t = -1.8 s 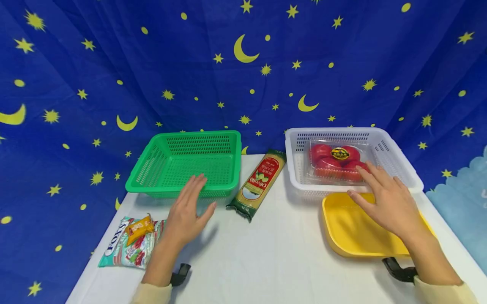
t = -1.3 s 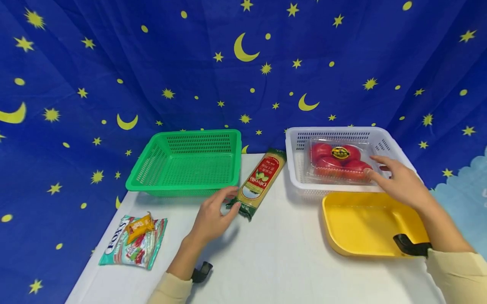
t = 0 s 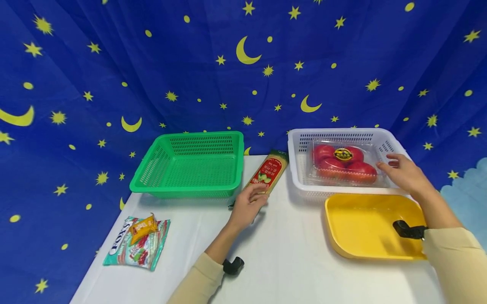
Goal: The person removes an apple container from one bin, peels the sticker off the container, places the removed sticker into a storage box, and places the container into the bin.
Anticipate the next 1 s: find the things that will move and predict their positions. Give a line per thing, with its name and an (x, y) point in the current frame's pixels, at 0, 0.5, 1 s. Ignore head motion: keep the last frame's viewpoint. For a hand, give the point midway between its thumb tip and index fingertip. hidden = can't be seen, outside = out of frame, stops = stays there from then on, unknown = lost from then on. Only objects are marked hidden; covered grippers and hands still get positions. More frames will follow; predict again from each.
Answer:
left hand: (265, 191) (279, 189) (290, 179)

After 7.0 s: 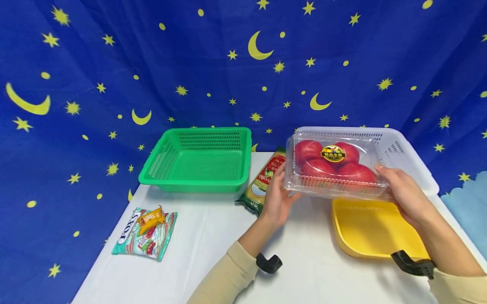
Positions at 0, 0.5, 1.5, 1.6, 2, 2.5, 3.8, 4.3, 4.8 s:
clear plastic container of red apples: (335, 164) (328, 169) (318, 177) (317, 179) (312, 184) (304, 191) (285, 215) (282, 222) (282, 223)
round black and yellow sticker: (333, 154) (326, 158) (316, 167) (315, 168) (310, 173) (301, 181) (282, 206) (278, 213) (280, 215)
left hand: (286, 166) (281, 169) (275, 178) (274, 179) (269, 184) (259, 189) (243, 214) (240, 222) (243, 226)
right hand: (371, 172) (368, 177) (361, 186) (360, 187) (356, 193) (347, 201) (324, 226) (322, 233) (320, 233)

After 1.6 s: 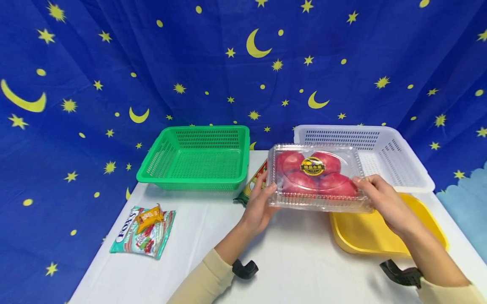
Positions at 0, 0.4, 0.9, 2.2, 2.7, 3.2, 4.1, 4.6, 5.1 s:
clear plastic container of red apples: (315, 177) (310, 182) (302, 189) (283, 213) (280, 220) (280, 221) (282, 235) stops
round black and yellow sticker: (313, 166) (308, 171) (300, 179) (280, 203) (276, 211) (278, 213) (279, 225) stops
left hand: (273, 177) (267, 182) (258, 187) (242, 212) (239, 220) (241, 224) stops
right hand: (358, 185) (354, 190) (345, 198) (322, 223) (320, 231) (318, 230) (322, 235) (290, 217) (280, 221)

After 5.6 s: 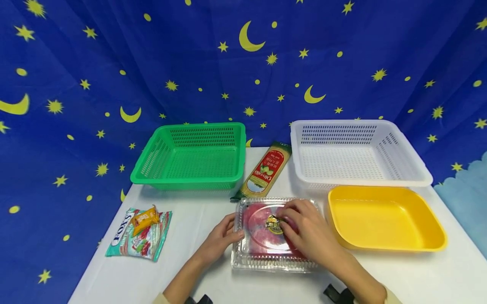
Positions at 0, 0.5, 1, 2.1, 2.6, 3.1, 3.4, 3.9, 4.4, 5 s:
round black and yellow sticker: (275, 225) (276, 224) (276, 223) (276, 223) (278, 220) (286, 220) (299, 212) (326, 209) (341, 206) (347, 209)
right hand: (277, 220) (277, 217) (279, 217) (281, 217) (284, 213) (290, 214) (303, 207) (330, 202) (346, 201) (352, 202)

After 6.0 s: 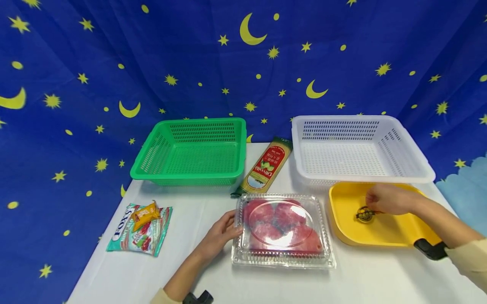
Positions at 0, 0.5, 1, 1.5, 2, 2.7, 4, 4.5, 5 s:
right hand: (369, 208) (378, 206) (376, 207) (360, 201) (338, 199) (316, 205) (315, 212) (314, 222) (315, 223)

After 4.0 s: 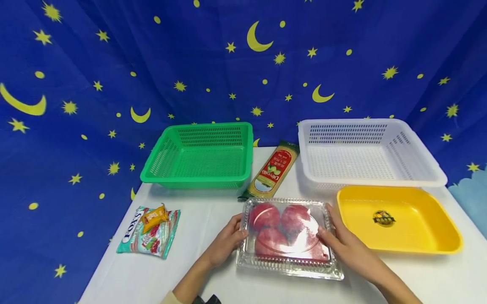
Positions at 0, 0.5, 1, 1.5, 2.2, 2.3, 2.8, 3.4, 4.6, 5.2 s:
clear plastic container of red apples: (288, 236) (288, 239) (288, 239) (288, 240) (286, 240) (286, 240) (286, 240) (283, 238) (275, 220) (269, 199)
left hand: (245, 221) (244, 222) (245, 222) (244, 222) (238, 215) (236, 210) (229, 191) (227, 183) stops
right hand: (322, 215) (322, 226) (323, 226) (322, 227) (321, 229) (321, 229) (321, 229) (319, 230) (314, 211) (310, 192)

